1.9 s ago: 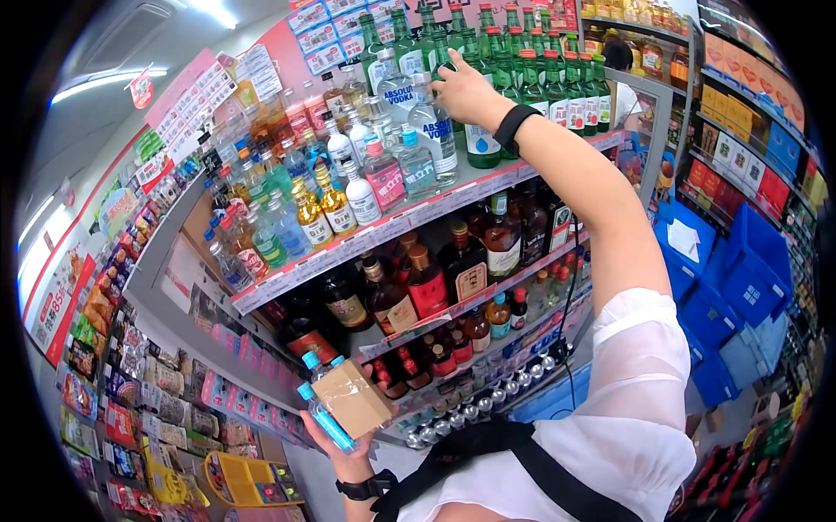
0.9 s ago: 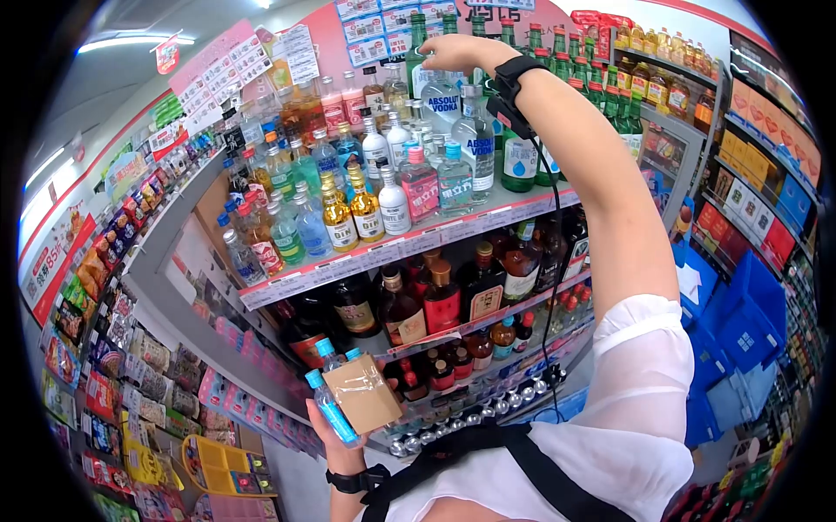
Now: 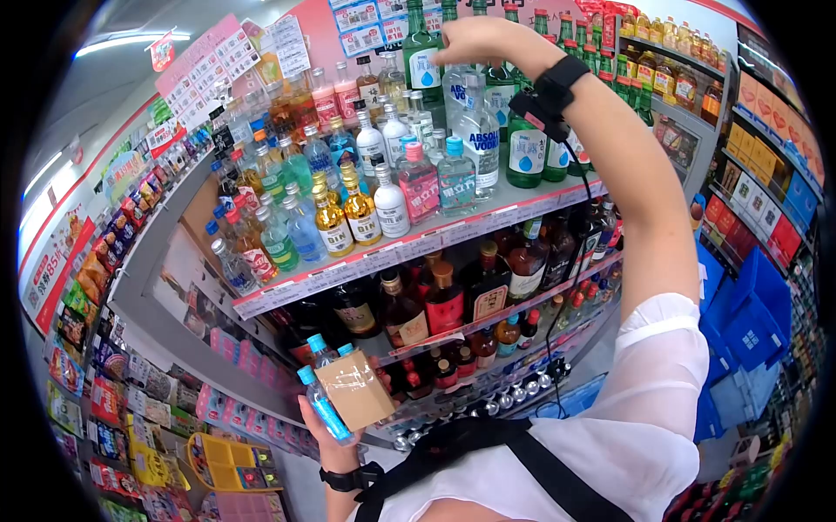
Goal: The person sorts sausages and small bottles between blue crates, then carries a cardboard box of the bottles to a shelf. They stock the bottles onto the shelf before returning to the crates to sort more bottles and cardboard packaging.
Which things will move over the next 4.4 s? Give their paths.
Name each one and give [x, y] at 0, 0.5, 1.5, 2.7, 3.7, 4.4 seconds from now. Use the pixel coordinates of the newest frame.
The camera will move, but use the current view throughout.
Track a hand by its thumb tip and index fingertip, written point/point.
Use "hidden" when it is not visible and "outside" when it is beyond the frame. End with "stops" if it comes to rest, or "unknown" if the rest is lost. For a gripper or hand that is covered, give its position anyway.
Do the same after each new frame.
small cardboard box: [355, 390] [369, 391] [334, 396] hidden [453, 406] [442, 417]
small blue-label bottle: [324, 405] [337, 405] [304, 411] hidden [421, 420] [408, 433]
small blue-label bottle: [321, 351] [337, 351] [297, 360] hidden [427, 364] [412, 376]
small blue-label bottle: [346, 351] [361, 350] [320, 358] hidden [451, 366] [437, 377]
Absolut vodka bottle: [478, 141] [478, 141] [478, 141] [499, 152] [497, 144] [496, 144]
Absolut vodka bottle: [458, 91] [465, 95] [461, 53] [462, 93] stops
left hand: [296, 396]/[344, 355] [306, 394]/[356, 353] [275, 405]/[319, 359] unknown
right hand: [445, 62]/[451, 37] [495, 104]/[489, 81] [430, 85]/[430, 78] [505, 82]/[518, 59] [503, 186]/[521, 179] [505, 186]/[518, 188]

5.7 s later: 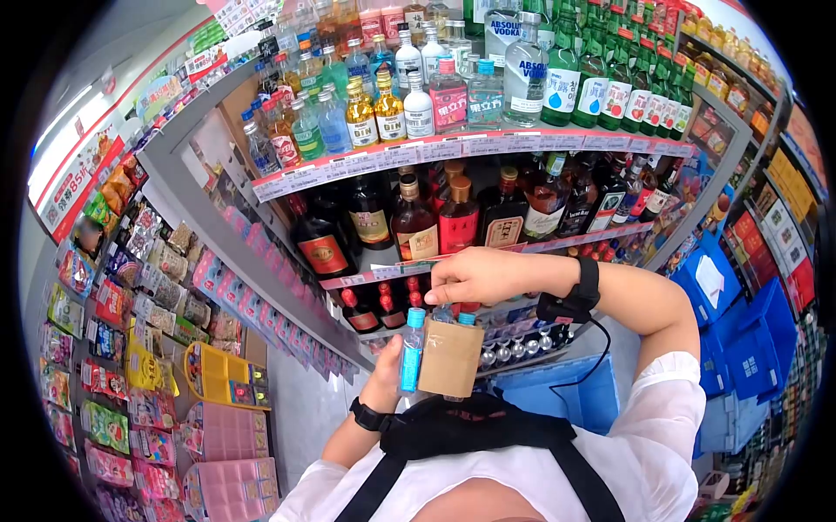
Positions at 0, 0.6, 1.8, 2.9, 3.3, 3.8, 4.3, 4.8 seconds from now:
small cardboard box: [451, 358] [434, 348] [393, 323] [366, 305] [370, 300] [367, 300] [362, 303] [357, 298]
small blue-label bottle: [411, 352] [396, 346] [358, 330] [335, 316] [337, 310] [334, 310] [331, 316] [327, 310]
small blue-label bottle: [443, 313] [425, 297] [375, 279] [348, 266] [352, 259] [348, 258] [342, 265] [339, 259]
small blue-label bottle: [466, 320] [447, 310] [397, 287] [368, 271] [373, 266] [368, 264] [363, 269] [359, 264]
small white gin bottle: [418, 111] [418, 111] outside [458, 11] hidden hidden hidden hidden
small white gin bottle: [408, 60] [408, 60] [408, 60] [408, 60] [409, 63] outside [465, 14] hidden
left hand: [391, 331]/[458, 323] [375, 327]/[438, 315] [332, 317]/[381, 300] [308, 296]/[346, 283] [312, 295]/[356, 277] [310, 294]/[362, 275] [303, 301]/[345, 283] [304, 294]/[351, 276]
right hand: [430, 302]/[443, 292] [429, 232]/[438, 223] outside outside [400, 36]/[411, 30] outside [464, 1]/[458, 1] outside

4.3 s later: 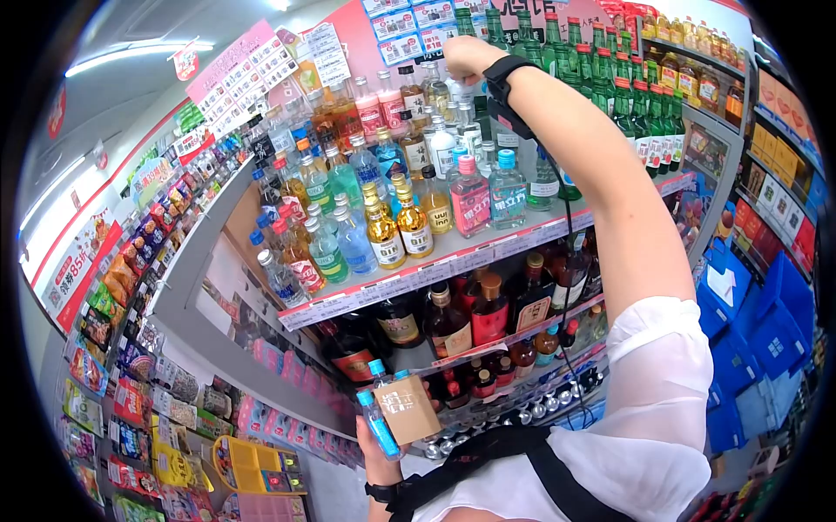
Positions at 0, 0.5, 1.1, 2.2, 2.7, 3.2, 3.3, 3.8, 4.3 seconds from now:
small cardboard box: [408, 408] [405, 408] [426, 414] [423, 420] [431, 415] [434, 412] stops
small blue-label bottle: [379, 425] [376, 425] [395, 425] [390, 433] [398, 430] [402, 426] stops
small blue-label bottle: [380, 375] [379, 374] [401, 375] [396, 380] [405, 376] [411, 372] [412, 371] stops
small blue-label bottle: [402, 376] [401, 375] [424, 377] [420, 385] [428, 380] [433, 376] [434, 375] [437, 377] [442, 376]
small yellow-label bottle: [436, 205] [436, 205] [436, 205] [436, 205] [437, 210] [484, 118] [493, 100] [484, 140] hidden
left hand: [348, 417]/[385, 391] [351, 414]/[393, 386] [372, 418]/[408, 390] [359, 424]/[395, 399] [373, 421]/[410, 394] unknown
right hand: [461, 75]/[454, 76] [450, 64]/[454, 58] [502, 135]/[500, 133] [499, 133]/[491, 135] [429, 185]/[427, 172] unknown

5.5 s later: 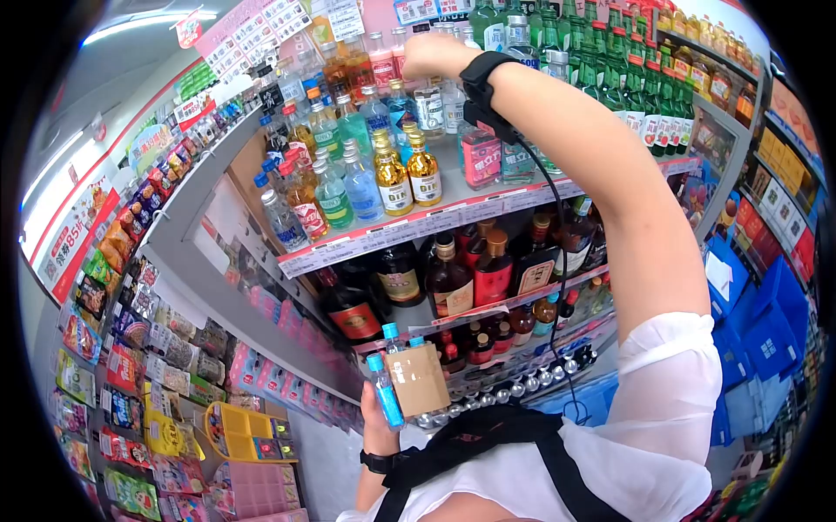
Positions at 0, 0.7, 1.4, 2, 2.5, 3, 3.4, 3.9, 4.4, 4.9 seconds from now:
small cardboard box: [419, 380] [415, 375] [415, 381] [436, 377] [441, 381] [442, 380] [443, 376] [443, 375] [452, 368] [463, 350]
small blue-label bottle: [385, 393] [383, 387] [382, 392] [401, 385] [407, 390] [407, 391] [408, 384] [408, 383] [415, 374] [423, 360]
small blue-label bottle: [393, 338] [393, 334] [393, 339] [417, 332] [422, 337] [423, 336] [425, 332] [425, 329] [434, 320] [444, 298]
small blue-label bottle: [417, 343] [416, 340] [416, 344] [439, 340] [445, 344] [445, 344] [448, 340] [448, 337] [457, 329] [470, 307]
small white gin bottle: [428, 104] [454, 106] [454, 106] [454, 106] hidden hidden hidden hidden hidden hidden
small amber bottle with cream label: hidden [424, 69] [431, 110] stops
flat pink-label bottle: [481, 155] [481, 155] [481, 155] [481, 154] [457, 163] stops
flat teal-label bottle: [516, 159] [516, 159] [516, 159] [516, 159] [516, 159] [516, 159] [519, 153] [478, 142] stops
left hand: [361, 383]/[411, 350] [357, 378]/[405, 349] [357, 382]/[402, 353] [379, 373]/[426, 348] [386, 378]/[441, 349] [387, 378]/[443, 349] [386, 372]/[437, 345] [383, 367]/[427, 347] [392, 361]/[436, 338] [400, 341]/[461, 311]
right hand: [414, 69]/[417, 62] [416, 24]/[436, 25] [417, 75]/[439, 66] [471, 127]/[472, 103] [439, 124]/[454, 113] [441, 115]/[447, 111] [508, 117]/[518, 107] [464, 111]/[474, 104] [485, 105]/[497, 101] [526, 139]/[531, 140]

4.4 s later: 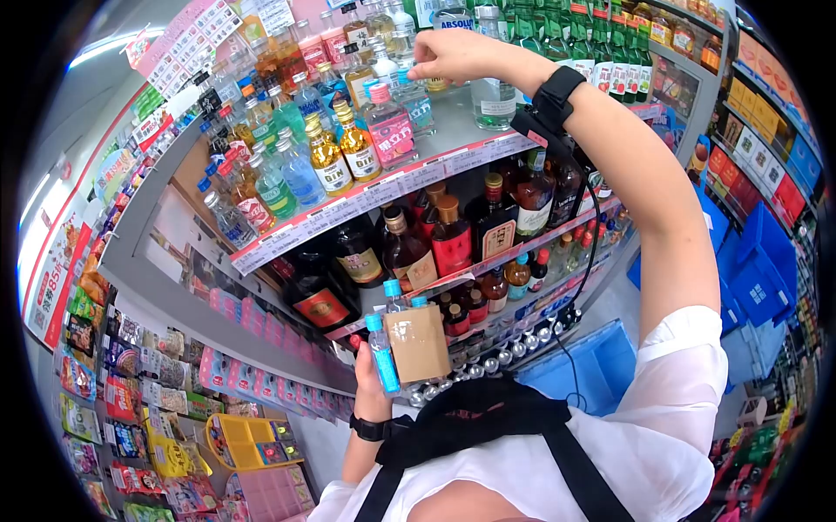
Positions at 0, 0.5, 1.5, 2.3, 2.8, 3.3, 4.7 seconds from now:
small cardboard box: [419, 343] [422, 323] [420, 322] [446, 339] [464, 343] [459, 345] [443, 343]
small blue-label bottle: [383, 354] [382, 338] [385, 339] [405, 348] [422, 346] [415, 348] [403, 357]
small blue-label bottle: [395, 296] [395, 272] [393, 275] [423, 286] [449, 290] [452, 277] [424, 118]
small blue-label bottle: [419, 303] [422, 277] [418, 280] [451, 293] [477, 299] [478, 299] [449, 298]
Absolut vodka bottle: [492, 89] [492, 89] [492, 54] [493, 105] stops
left hand: [355, 344]/[401, 314] [353, 322]/[417, 283] [358, 326]/[418, 288] [376, 331]/[447, 297] [396, 327]/[464, 303] [389, 331]/[462, 304] [375, 338]/[436, 298]
right hand: [413, 71]/[429, 66] [461, 98]/[468, 99] [461, 101]/[459, 98] [433, 267]/[456, 267] [438, 285]/[465, 288] [444, 256]/[463, 262] [429, 236]/[436, 230]

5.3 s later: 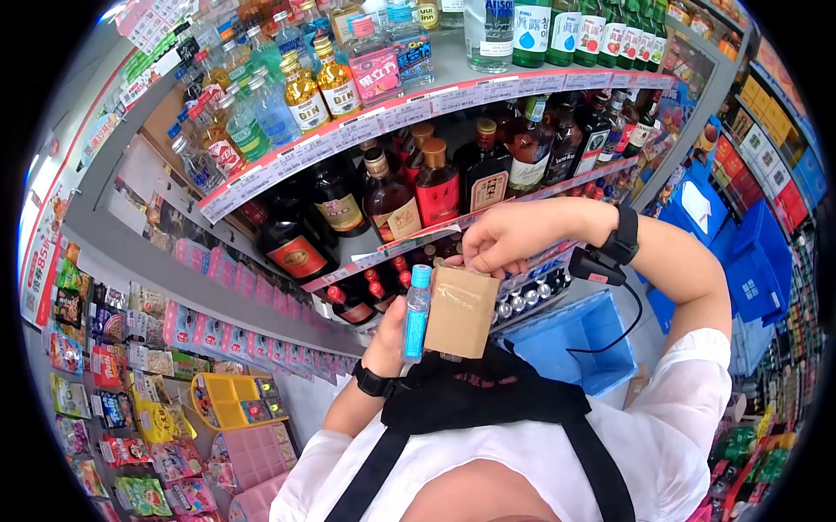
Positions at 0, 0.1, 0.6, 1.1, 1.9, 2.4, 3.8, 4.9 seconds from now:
small cardboard box: [461, 311] [460, 319] [442, 316] [420, 318] [410, 318] [412, 311] hidden [404, 310]
small blue-label bottle: [417, 315] [415, 318] [399, 321] [379, 327] [371, 329] [371, 319] hidden [361, 320]
small blue-label bottle: [481, 269] [477, 271] [473, 32] [446, 43] [448, 49] hidden hidden hidden
flat teal-label bottle: hidden hidden hidden hidden [407, 26] [411, 27] [417, 64] [417, 64]
left hand: [393, 294]/[458, 266] [394, 299]/[458, 266] [379, 309]/[440, 263] [353, 313]/[414, 266] [345, 314]/[404, 266] [346, 307]/[403, 261] unknown
right hand: [471, 270]/[482, 274] [469, 258]/[485, 258] outside/[499, 3] [448, 3]/outside [392, 4]/outside outside unknown

